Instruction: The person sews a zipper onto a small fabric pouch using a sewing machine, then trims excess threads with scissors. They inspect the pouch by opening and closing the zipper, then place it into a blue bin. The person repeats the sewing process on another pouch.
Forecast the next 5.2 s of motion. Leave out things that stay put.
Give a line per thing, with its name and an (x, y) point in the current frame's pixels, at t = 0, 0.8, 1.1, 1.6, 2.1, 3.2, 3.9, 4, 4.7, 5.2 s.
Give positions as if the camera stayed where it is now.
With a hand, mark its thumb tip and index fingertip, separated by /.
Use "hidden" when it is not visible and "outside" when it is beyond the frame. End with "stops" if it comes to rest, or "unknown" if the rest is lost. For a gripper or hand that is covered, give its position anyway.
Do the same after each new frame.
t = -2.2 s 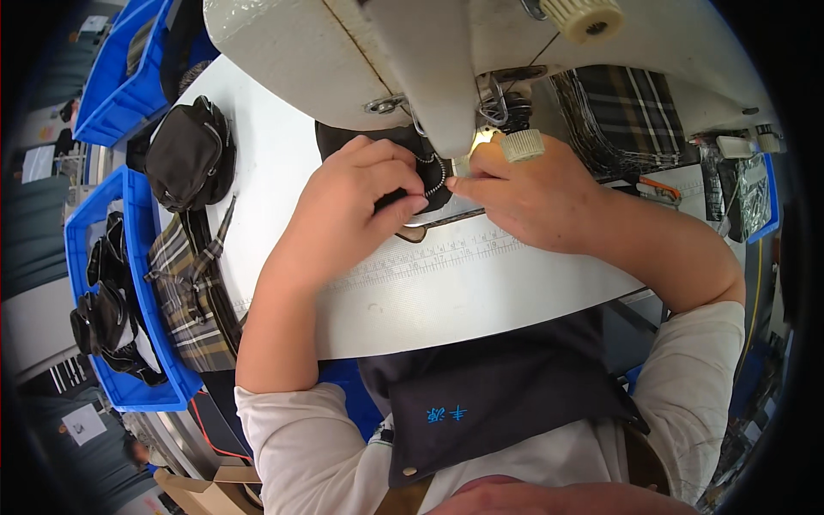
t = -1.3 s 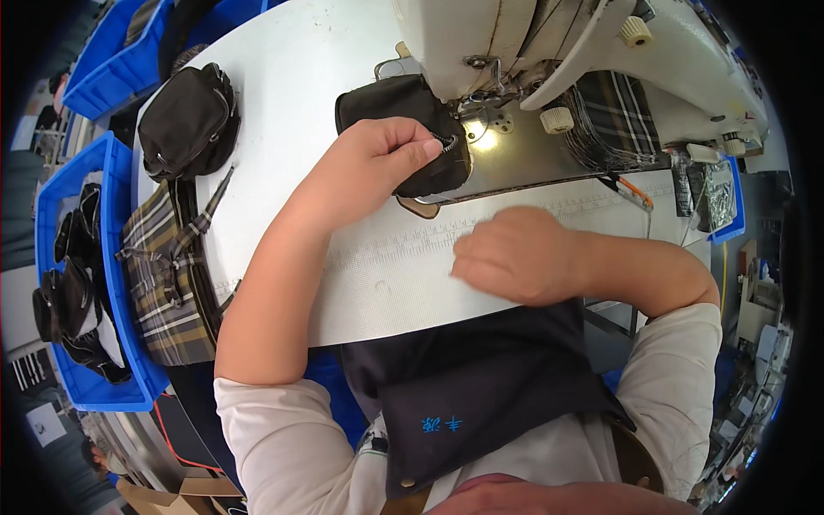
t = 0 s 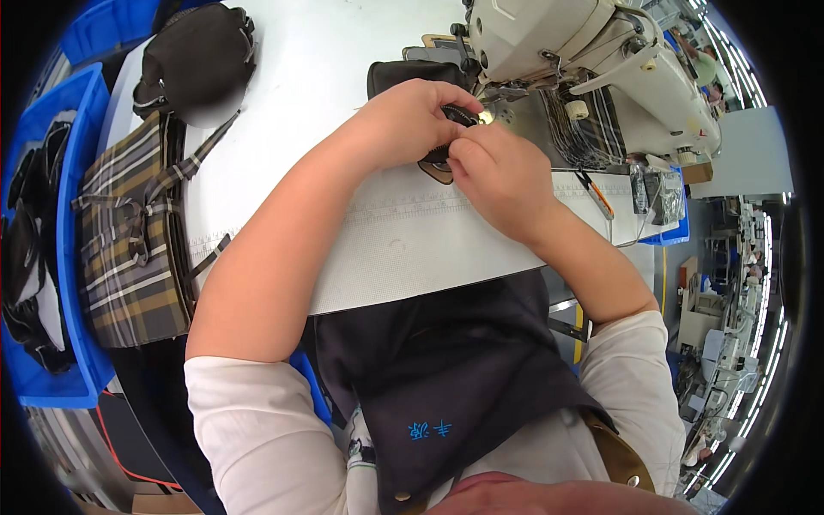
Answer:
black zippered fabric pouch: (422, 108) (423, 106) (423, 106) (423, 107) (425, 104) (430, 105) (439, 108) (439, 108) (426, 108) (421, 109)
orange-handled thread snips: (596, 194) (596, 194) (596, 194) (596, 194) (589, 201) (481, 134) (498, 143) (494, 155) (443, 146) (397, 141)
left hand: (455, 131)/(468, 114) (455, 130)/(469, 108) (456, 127)/(467, 107) (448, 122)/(458, 108) (448, 131)/(442, 132) (445, 111)/(446, 104) (415, 101)/(413, 107) (366, 139)/(365, 144) (306, 240)/(306, 236) (314, 251)/(315, 248)
right hand: (460, 160)/(462, 155) (454, 177)/(464, 173) (459, 193)/(473, 185) (470, 231)/(459, 206) (595, 208)/(596, 194) (492, 140)/(491, 133) (504, 154)/(506, 137) (498, 168)/(501, 148) (433, 176)/(425, 156) (425, 168)/(422, 157)

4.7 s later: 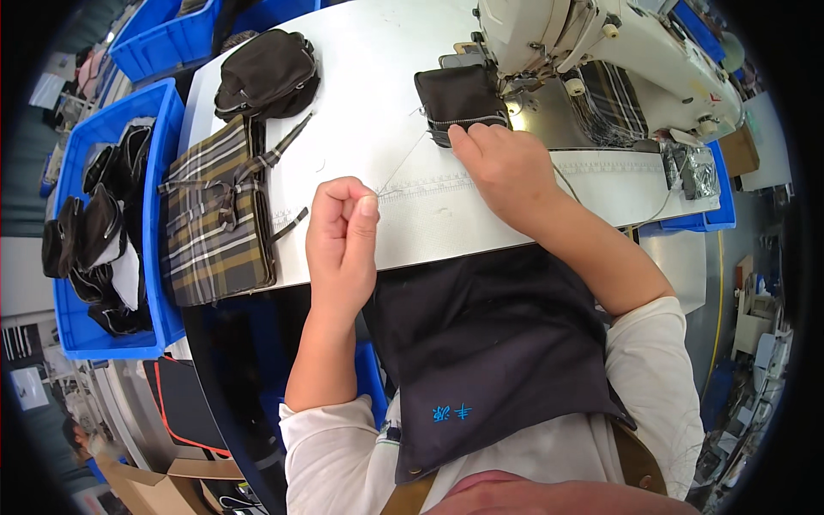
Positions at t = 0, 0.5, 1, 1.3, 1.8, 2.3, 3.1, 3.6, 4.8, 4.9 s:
black zippered fabric pouch: (461, 103) (458, 105) (458, 105) (458, 105) (462, 102) (438, 100) (448, 101) (467, 116) stops
orange-handled thread snips: (480, 133) (440, 131) (589, 167) (589, 167) (589, 167) (589, 167) (589, 167) hidden hidden hidden
left hand: (369, 197)/(369, 196) (375, 202)/(375, 202) (469, 204)/(472, 204) (485, 190)/(483, 193) (458, 143)/(460, 117) (437, 126)/(424, 111) (441, 122)/(443, 113) (448, 110)/(455, 100) (470, 145)/(475, 120) (473, 137)/(474, 113)
right hand: (471, 157)/(462, 140) (463, 151)/(460, 141) (483, 247)/(462, 209) (569, 251)/(568, 255) (616, 202)/(612, 206) (607, 167)/(603, 166) (625, 248)/(622, 251) (512, 152)/(503, 129) (522, 142)/(511, 129) (522, 144)/(508, 132)

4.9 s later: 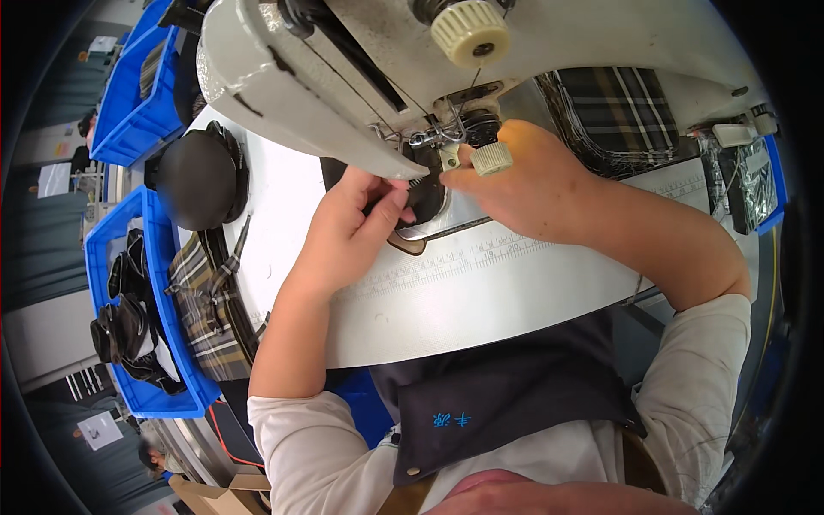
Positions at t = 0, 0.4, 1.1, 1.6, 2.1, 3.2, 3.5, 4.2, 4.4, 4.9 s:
left hand: (409, 211)/(404, 178) (411, 191)/(415, 171) (423, 201)/(427, 181) (421, 200)/(436, 175) (425, 203)/(433, 175) (412, 218)/(429, 191) (416, 209)/(434, 184) (414, 192)/(426, 170) stops
right hand: (487, 192)/(463, 182) (479, 203)/(447, 191) (482, 211)/(454, 196) (487, 211)/(457, 195) (490, 212)/(460, 195) (482, 220)/(472, 208) (482, 224)/(473, 212) (481, 208)/(451, 187) (481, 210)/(451, 189) (477, 214)/(471, 203)

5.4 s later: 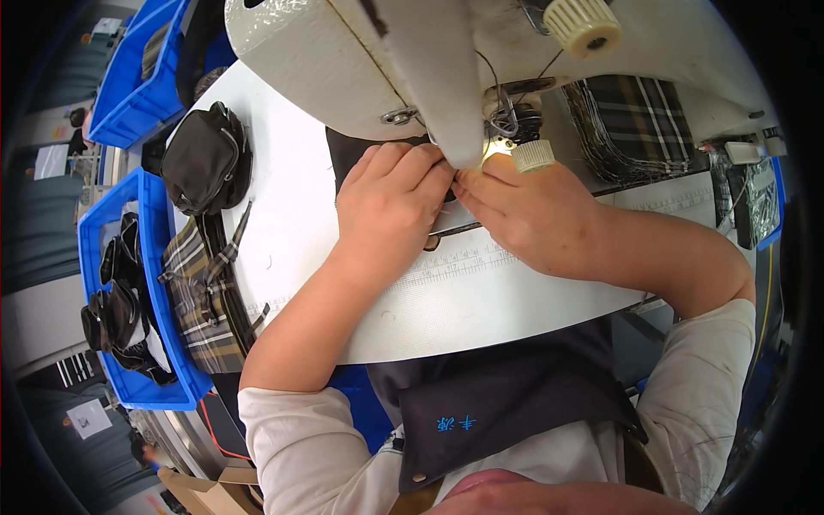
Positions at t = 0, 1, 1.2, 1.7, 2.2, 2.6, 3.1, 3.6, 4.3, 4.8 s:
right hand: (494, 218)/(490, 209) (495, 206)/(480, 192) (496, 208)/(479, 192) (497, 197)/(480, 184) (496, 199)/(475, 185) (497, 201)/(476, 189) (496, 206)/(483, 195) (493, 196)/(475, 183) (495, 198)/(472, 182) (497, 198)/(480, 185)

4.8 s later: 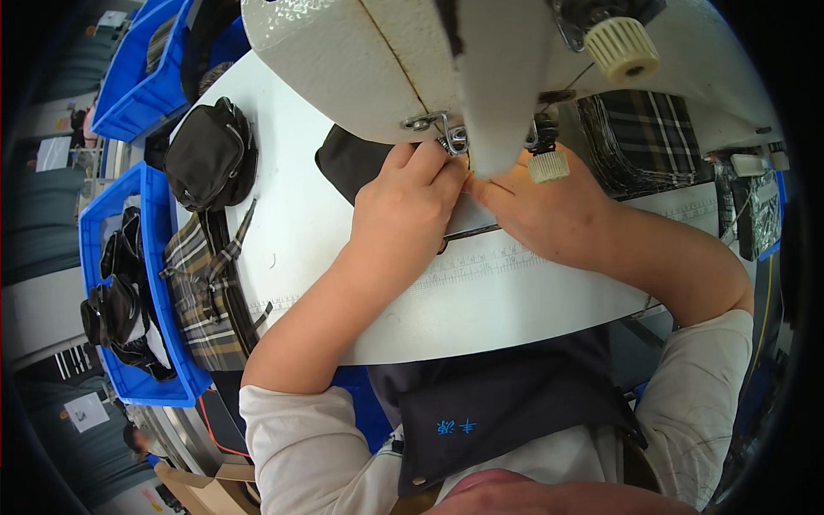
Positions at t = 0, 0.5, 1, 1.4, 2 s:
left hand: (440, 187)/(458, 163) (445, 184)/(453, 163) (438, 184)/(457, 159) (444, 181)/(459, 156) (415, 177)/(432, 161)
right hand: (504, 202)/(489, 189) (499, 198)/(480, 182) (501, 200)/(474, 181) (506, 199)/(475, 174) (497, 200)/(459, 178)

